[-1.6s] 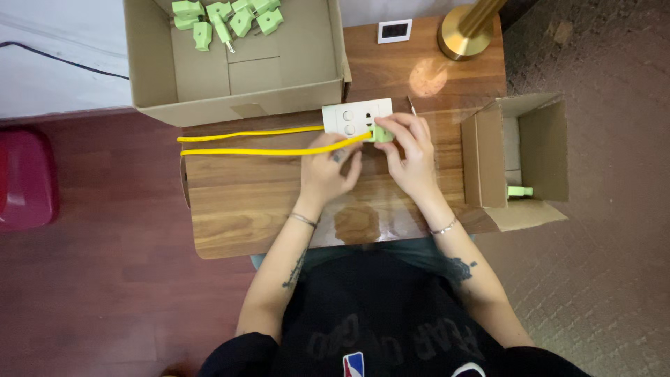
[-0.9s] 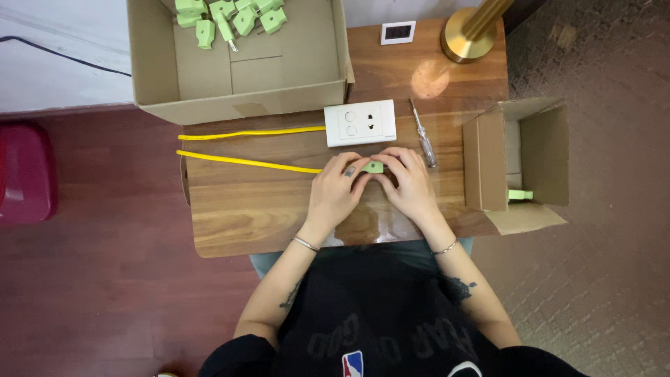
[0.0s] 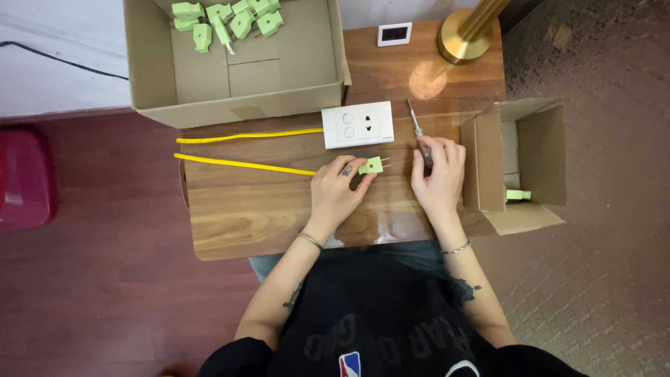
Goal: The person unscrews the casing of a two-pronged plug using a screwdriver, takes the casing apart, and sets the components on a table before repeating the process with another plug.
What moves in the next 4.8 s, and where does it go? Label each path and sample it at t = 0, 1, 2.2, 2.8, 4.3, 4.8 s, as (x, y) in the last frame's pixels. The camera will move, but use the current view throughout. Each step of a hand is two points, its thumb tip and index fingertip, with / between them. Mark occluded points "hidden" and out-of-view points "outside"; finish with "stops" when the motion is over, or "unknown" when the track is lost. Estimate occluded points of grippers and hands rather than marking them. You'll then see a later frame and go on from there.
clear-handled screwdriver: (419, 133) (419, 138) (396, 157) (384, 149) (386, 157) (379, 164)
right hand: (417, 153)/(420, 141) (419, 150)/(428, 151) (391, 154)/(402, 151) (374, 152)/(385, 145) (386, 159)/(372, 153) (372, 168)/(375, 157)

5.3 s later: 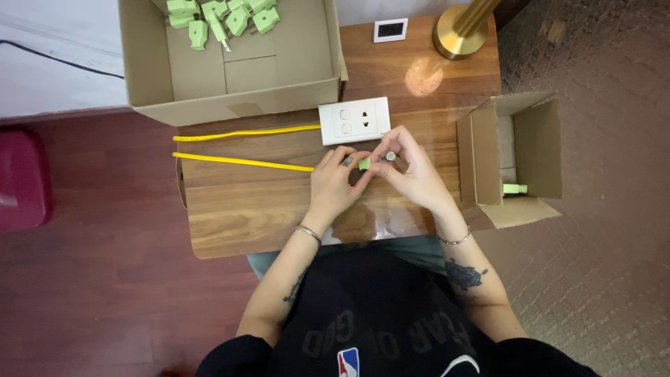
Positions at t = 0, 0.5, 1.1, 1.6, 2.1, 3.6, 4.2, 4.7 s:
clear-handled screwdriver: (385, 158) (381, 152) (383, 156) (382, 156) (379, 157) (378, 154) (394, 155) (427, 128)
right hand: (367, 166)/(378, 149) (386, 151)/(369, 146) (372, 163)/(374, 151) (371, 168)/(370, 142) (376, 161)/(370, 154) (376, 157)/(374, 144) (393, 155)/(395, 143) (427, 139)/(432, 138)

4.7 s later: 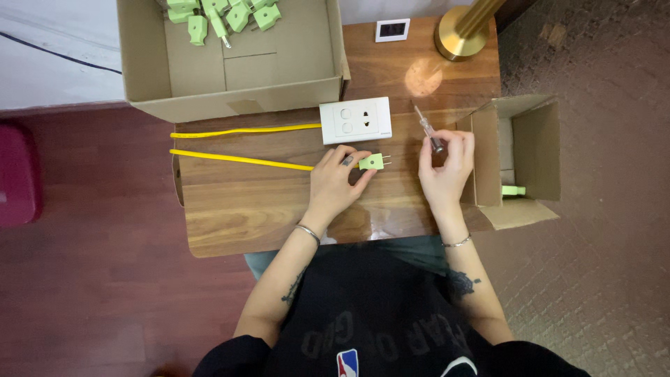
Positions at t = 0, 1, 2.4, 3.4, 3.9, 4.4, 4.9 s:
green plug cover: (372, 161) (371, 162) (370, 173) (370, 172) (385, 154) (379, 154) (378, 158)
left hand: (372, 172)/(368, 156) (371, 175)/(368, 157) (352, 181)/(353, 175) stops
right hand: (427, 139)/(433, 138) (396, 156)/(389, 152) (371, 182)/(373, 166) (371, 183)/(372, 164) (387, 160)/(385, 144) (390, 160)/(380, 150) (389, 161)/(379, 157)

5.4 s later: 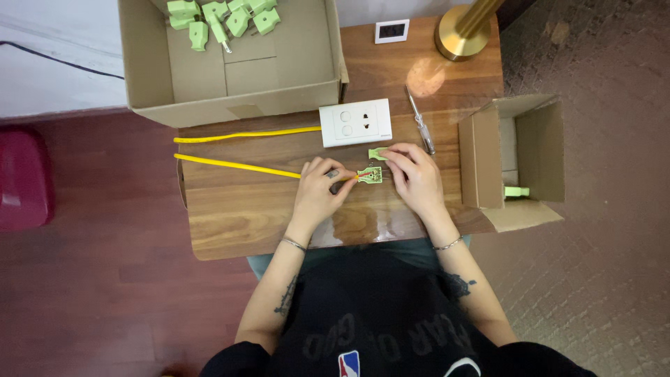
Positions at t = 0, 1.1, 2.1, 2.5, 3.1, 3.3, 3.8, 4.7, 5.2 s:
right hand: (387, 159)/(382, 156) (392, 161)/(386, 156) (385, 171)/(384, 171) (392, 166)/(391, 166) (388, 171)/(389, 170) (385, 176)/(388, 176) (384, 182)/(385, 177) (393, 173)/(396, 175) (391, 174)/(393, 169)

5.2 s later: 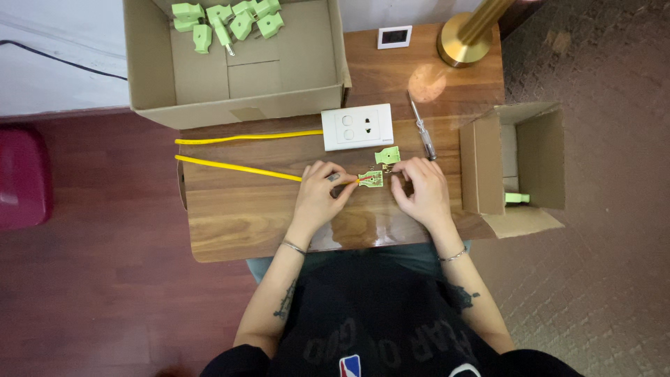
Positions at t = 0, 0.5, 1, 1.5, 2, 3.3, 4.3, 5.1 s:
left hand: (355, 185)/(355, 182) (339, 191)/(349, 189) (335, 175)/(339, 174) (348, 161)/(355, 159) (342, 164)/(346, 159) (370, 192)/(368, 174) stops
right hand: (392, 179)/(394, 174) (378, 188)/(379, 173) (378, 190)/(379, 175) (377, 190)/(378, 175) (378, 190)/(379, 175) (398, 174)/(397, 172) (385, 185)/(387, 184) (384, 186)/(385, 183)

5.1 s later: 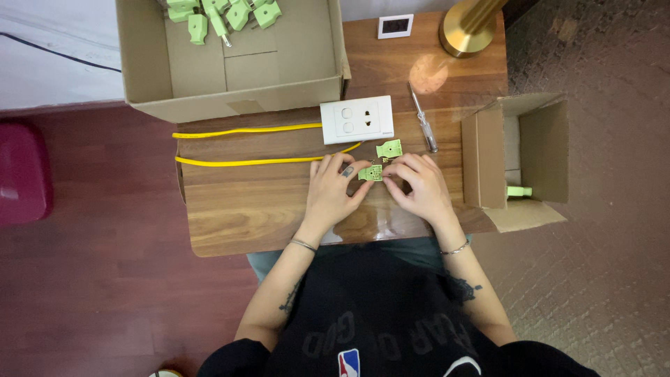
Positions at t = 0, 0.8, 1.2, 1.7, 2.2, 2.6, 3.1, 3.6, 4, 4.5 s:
right hand: (384, 180)/(385, 176) (392, 166)/(390, 164) (399, 161)/(398, 161) (398, 162)/(400, 161) (396, 163)/(397, 164) (389, 170)/(388, 169) (387, 170)/(387, 170) (387, 171)/(385, 170) (392, 167)/(386, 165) (394, 162)/(390, 151)

